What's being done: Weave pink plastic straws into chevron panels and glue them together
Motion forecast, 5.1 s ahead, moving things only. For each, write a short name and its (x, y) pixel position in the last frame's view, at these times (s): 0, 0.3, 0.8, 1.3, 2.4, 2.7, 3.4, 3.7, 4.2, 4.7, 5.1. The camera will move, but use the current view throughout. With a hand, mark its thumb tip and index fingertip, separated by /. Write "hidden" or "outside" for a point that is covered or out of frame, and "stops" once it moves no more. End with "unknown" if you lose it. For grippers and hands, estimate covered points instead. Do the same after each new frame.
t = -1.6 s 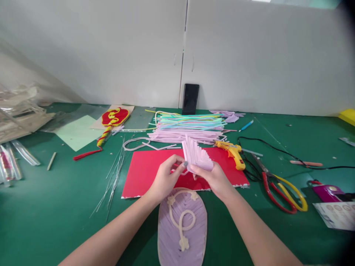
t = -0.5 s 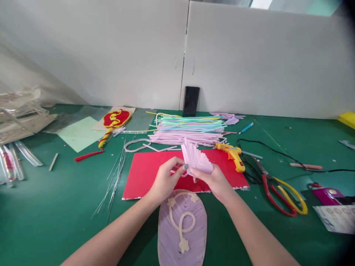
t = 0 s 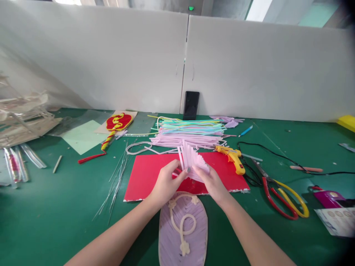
pink chevron straw panel: (192, 163) (195, 170) (191, 168) (191, 173) (191, 173) (190, 173) (186, 148) (188, 153) (186, 156) (187, 159) (189, 158)
yellow hot glue gun: (232, 155) (232, 155) (232, 155) (232, 155) (232, 155) (232, 155) (232, 154) (231, 153) (232, 141) (224, 144) (224, 144)
left hand: (189, 170)/(189, 172) (190, 174)/(191, 174) (184, 163)/(182, 166) (184, 166)/(185, 162) (183, 165)/(185, 169) (184, 165)/(184, 172) (180, 142)/(179, 150) (184, 147)/(181, 155) (180, 150)/(180, 154) (183, 151)/(183, 156) (183, 155)/(183, 155)
right hand: (194, 167)/(189, 162) (196, 167)/(193, 165) (196, 165)/(196, 163) (196, 166)/(195, 165) (196, 166)/(195, 166) (197, 166)/(196, 166) (233, 156)/(239, 160) (228, 158)/(235, 160) (226, 153)/(236, 147) (220, 158)/(229, 150) (222, 157)/(229, 149)

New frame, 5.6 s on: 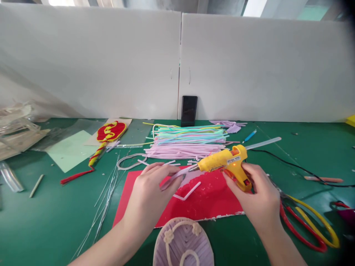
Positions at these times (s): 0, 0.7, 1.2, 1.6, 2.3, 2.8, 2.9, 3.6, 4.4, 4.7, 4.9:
pink chevron straw panel: (186, 177) (186, 176) (185, 176) (184, 173) (184, 170) (183, 170) (184, 170) (181, 168) (186, 180) (194, 189) (196, 189)
yellow hot glue gun: (230, 161) (229, 161) (230, 161) (232, 159) (234, 158) (236, 157) (237, 157) (240, 156) (229, 168) (234, 167) (234, 167)
left hand: (180, 175)/(181, 175) (179, 175)/(180, 175) (178, 175)/(178, 174) (176, 173)/(177, 172) (174, 171)/(174, 172) (172, 170)/(173, 170) (171, 171)/(173, 170) (168, 169)/(169, 168) (175, 172)/(175, 173) (186, 179)/(184, 183) (188, 181)/(186, 183)
right hand: (228, 175)/(236, 167) (230, 175)/(236, 167) (230, 175)/(237, 167) (233, 173)/(237, 165) (235, 172)/(240, 164) (237, 172)/(242, 164) (238, 171)/(243, 163) (239, 171)/(245, 163) (228, 172)/(236, 171) (237, 169)/(227, 166) (227, 179)/(222, 166)

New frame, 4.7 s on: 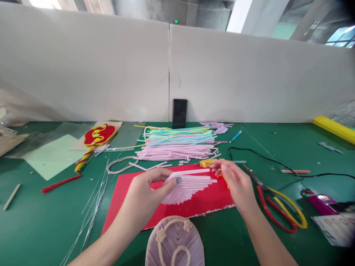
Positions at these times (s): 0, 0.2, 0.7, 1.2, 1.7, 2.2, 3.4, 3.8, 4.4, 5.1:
pink chevron straw panel: (184, 186) (186, 186) (187, 189) (187, 190) (187, 192) (188, 193) stops
left hand: (175, 177)/(175, 181) (178, 179)/(177, 182) (181, 182)/(180, 184) (181, 182)/(183, 172) (182, 184)/(187, 179) (182, 184)/(187, 181) (180, 184)/(186, 182) (182, 183)/(185, 179) (181, 183)/(186, 178) (185, 188)/(189, 180)
right hand: (222, 166)/(214, 164) (213, 176)/(209, 164) (206, 184)/(204, 171) (207, 182)/(205, 172) (207, 182)/(206, 171) (206, 182)/(205, 176) (204, 183)/(202, 179) (207, 180)/(205, 176) (205, 179)/(204, 176) (203, 181)/(202, 177)

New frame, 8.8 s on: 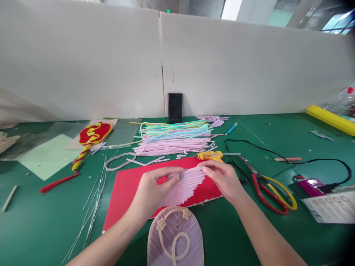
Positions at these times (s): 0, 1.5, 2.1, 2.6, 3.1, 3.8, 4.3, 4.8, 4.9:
pink chevron straw panel: (185, 185) (184, 188) (184, 188) (183, 189) (182, 194) (181, 195) (182, 187) (181, 180) (182, 179)
left hand: (180, 176)/(184, 172) (180, 179)/(185, 173) (179, 179)/(186, 174) (180, 174)/(182, 175) (183, 183)/(187, 186) (182, 180)/(185, 184) (184, 181)/(184, 172) (181, 173)/(179, 172) (172, 165)/(176, 167)
right hand: (203, 168)/(199, 167) (203, 167)/(199, 165) (202, 167)/(199, 166) (202, 167)/(199, 166) (197, 173)/(192, 172) (197, 174)/(194, 174) (197, 174)/(197, 173) (201, 168)/(202, 168) (204, 166)/(204, 166)

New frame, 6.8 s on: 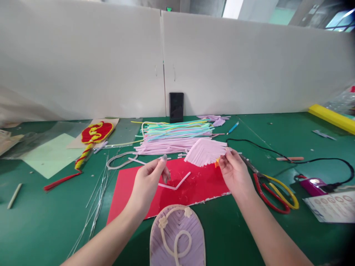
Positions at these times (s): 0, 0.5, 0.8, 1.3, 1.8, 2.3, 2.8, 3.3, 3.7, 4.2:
pink chevron straw panel: (205, 151) (197, 163) (186, 178) (181, 180) (172, 171) (169, 172) (171, 174) stops
yellow hot glue gun: (217, 162) (217, 162) (217, 162) (217, 162) (215, 157) (218, 150) (212, 147) (210, 149) stops
left hand: (168, 161)/(167, 176) (172, 163)/(170, 163) (186, 175)/(185, 171) (185, 172)/(181, 176) (175, 164)/(169, 171) (173, 163)/(167, 171) (173, 167)/(169, 173) stops
right hand: (226, 151)/(228, 150) (220, 155)/(221, 153) (206, 165)/(206, 164) (209, 161)/(205, 160) (212, 165)/(224, 162) (217, 158)/(225, 156) (213, 159)/(219, 142) (213, 160)/(217, 144) stops

